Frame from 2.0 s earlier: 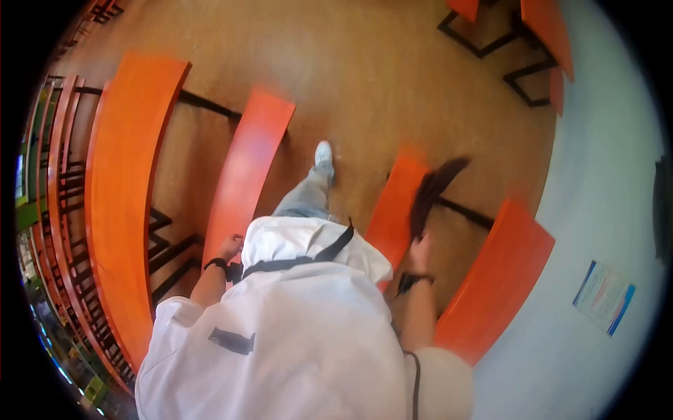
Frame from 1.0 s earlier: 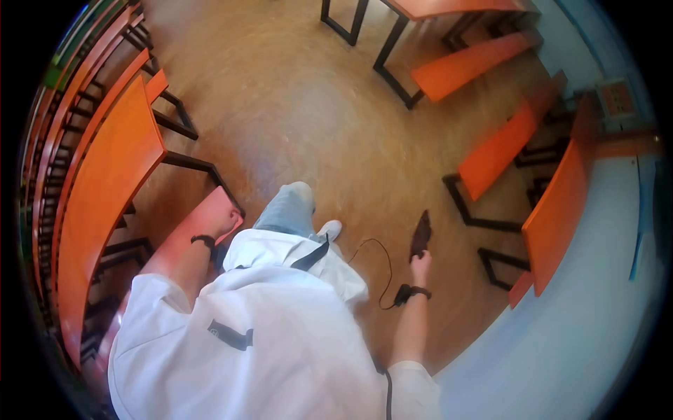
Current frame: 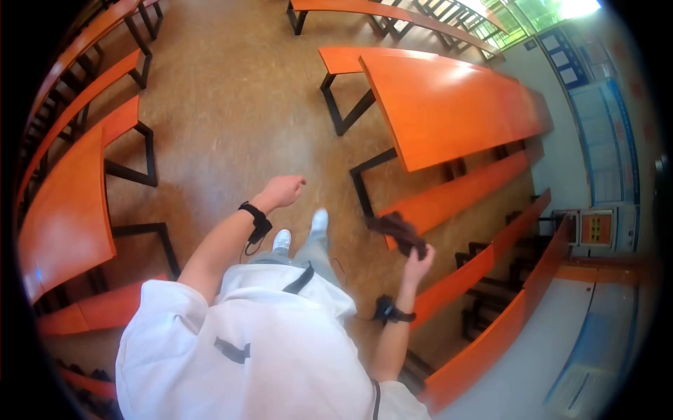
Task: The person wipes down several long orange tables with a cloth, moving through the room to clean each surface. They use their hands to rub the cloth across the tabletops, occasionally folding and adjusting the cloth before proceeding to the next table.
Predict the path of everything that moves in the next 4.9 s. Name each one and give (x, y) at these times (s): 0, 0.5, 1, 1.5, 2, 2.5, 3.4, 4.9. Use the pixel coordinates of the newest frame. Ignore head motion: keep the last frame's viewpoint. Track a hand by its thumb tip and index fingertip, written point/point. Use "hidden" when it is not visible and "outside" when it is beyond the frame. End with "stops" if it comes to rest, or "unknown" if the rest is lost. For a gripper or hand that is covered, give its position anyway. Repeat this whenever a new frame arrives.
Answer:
dark brown cloth: (397, 231) (436, 124) (420, 109) (412, 79) (347, 12) outside outside outside
left hand: (296, 189)/(299, 184) (202, 172)/(204, 175) (245, 159)/(249, 165) (270, 17)/(270, 20) (241, 29)/(240, 31) (226, 5)/(222, 8) (180, 10)/(178, 15) outside
right hand: (415, 247)/(422, 245) (462, 128)/(466, 127) (421, 111)/(427, 110) (412, 74)/(413, 78) (390, 75)/(391, 82) outside outside outside

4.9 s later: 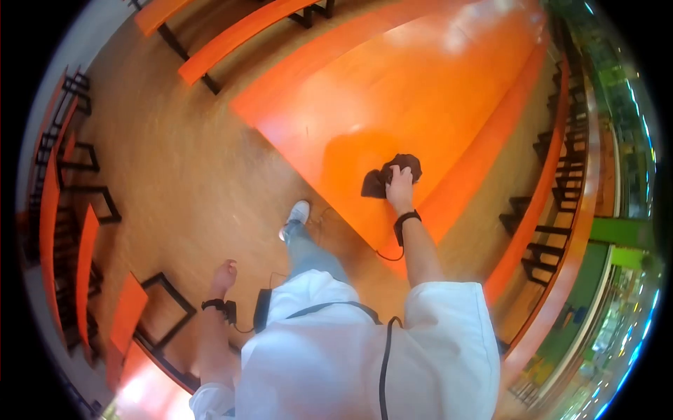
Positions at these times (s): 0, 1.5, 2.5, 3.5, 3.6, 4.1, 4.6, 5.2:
dark brown cloth: (391, 174) (386, 107) (326, 174) (367, 100) (362, 99) (299, 118) (305, 88) (281, 98)
left hand: (233, 265)/(233, 262) (252, 208)/(256, 205) (211, 166)/(219, 164) (243, 132)/(252, 122) (236, 132)/(246, 123) (288, 131)/(296, 127) (311, 100)/(318, 104) (271, 107)/(278, 104)
right hand: (388, 182)/(393, 168) (381, 100)/(383, 89) (303, 179)/(310, 167) (362, 92)/(367, 83) (354, 98)/(356, 87) (273, 127)/(279, 120) (293, 98)/(291, 86) (263, 102)/(266, 97)

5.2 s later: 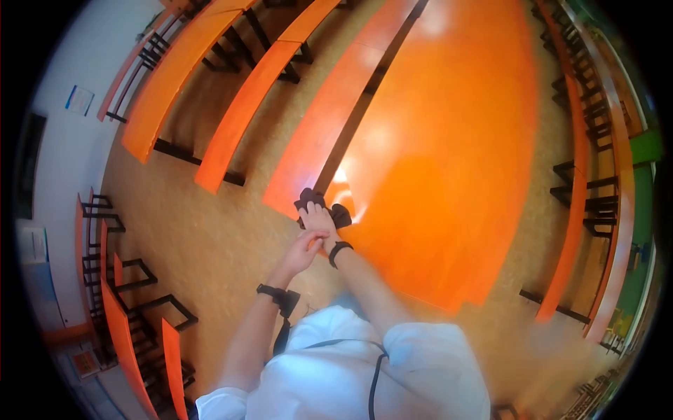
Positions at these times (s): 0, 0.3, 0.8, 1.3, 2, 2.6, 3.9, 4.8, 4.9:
dark brown cloth: (321, 209) (364, 238) (448, 282) (448, 248) (456, 184) (460, 277) (480, 197) (459, 288) (458, 291)
left hand: (321, 242)/(326, 233) (375, 288)/(379, 280) (392, 332)/(393, 324) (370, 310)/(371, 306) (358, 302)/(359, 294) unknown
right hand: (305, 221)/(305, 214) (358, 255)/(359, 247) (444, 295)/(444, 287) (449, 250)/(446, 245) (457, 181)/(456, 176) (463, 284)/(463, 275) (481, 184)/(482, 175) (453, 298)/(460, 289) (456, 301)/(459, 290)

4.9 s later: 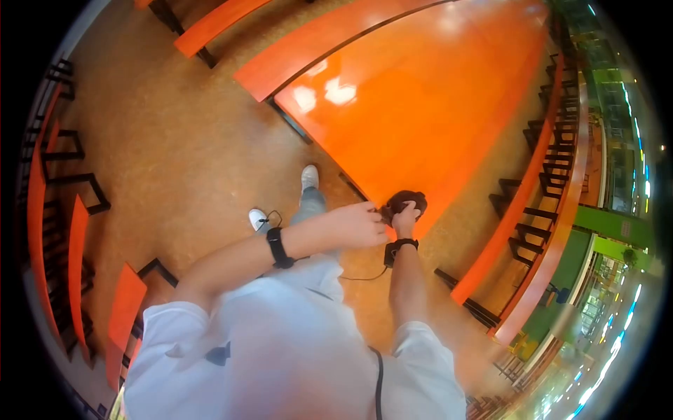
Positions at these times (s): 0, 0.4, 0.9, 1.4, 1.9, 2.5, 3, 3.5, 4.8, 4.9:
dark brown cloth: (405, 206) (429, 181) (458, 118) (358, 67) (379, 171) (367, 179) (333, 139) (329, 133) outside outside
left hand: (371, 241)/(371, 237) (382, 204)/(379, 197) (394, 172)/(387, 168) (362, 119)/(355, 118) (229, 102)/(220, 103) (172, 257)/(170, 261) (175, 264)/(181, 264) (156, 204)/(154, 209) (78, 114)/(78, 118) (76, 104)/(76, 108)
right hand: (401, 216)/(406, 205) (433, 179)/(438, 171) (452, 114)/(456, 110) (343, 74)/(342, 69) (375, 188)/(372, 175) (351, 176)/(362, 170) (326, 131)/(332, 133) (315, 131)/(326, 122) outside outside

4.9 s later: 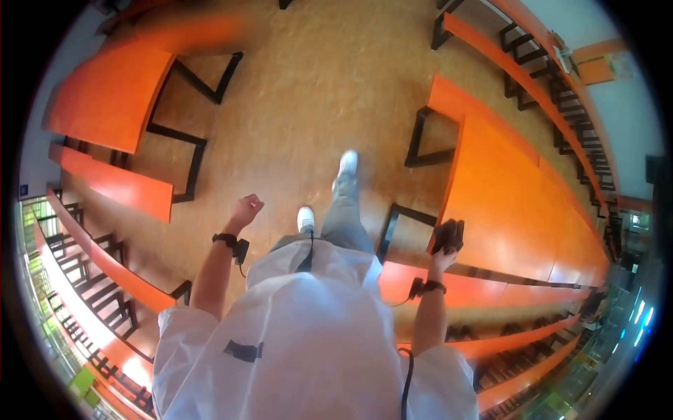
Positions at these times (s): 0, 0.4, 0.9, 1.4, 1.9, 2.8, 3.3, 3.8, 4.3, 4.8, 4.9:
dark brown cloth: (448, 236) (461, 225) (431, 72) (423, 41) (440, 8) outside outside outside outside stops
left hand: (262, 204)/(258, 204) (256, 173)/(257, 175) (305, 52)/(307, 56) outside outside outside outside outside outside outside outside
right hand: (444, 244)/(452, 246) (454, 222)/(461, 226) (432, 75)/(438, 73) (423, 47)/(428, 55) (435, 4)/(437, 11) outside outside outside outside outside outside

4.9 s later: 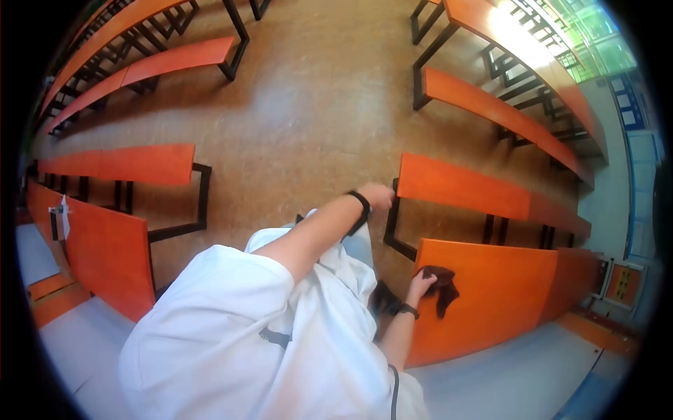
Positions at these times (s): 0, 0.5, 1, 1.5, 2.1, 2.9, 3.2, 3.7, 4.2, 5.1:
dark brown cloth: (440, 287) (445, 283) (435, 145) (400, 14) outside outside outside hidden hidden outside
left hand: (387, 203)/(386, 202) (272, 73)/(270, 74) (278, 119)/(277, 125) (292, 39)/(292, 44) outside unknown
right hand: (424, 268)/(430, 273) (443, 264)/(446, 272) (431, 130)/(434, 133) (420, 13)/(425, 16) (399, 11)/(401, 13) outside outside outside outside outside

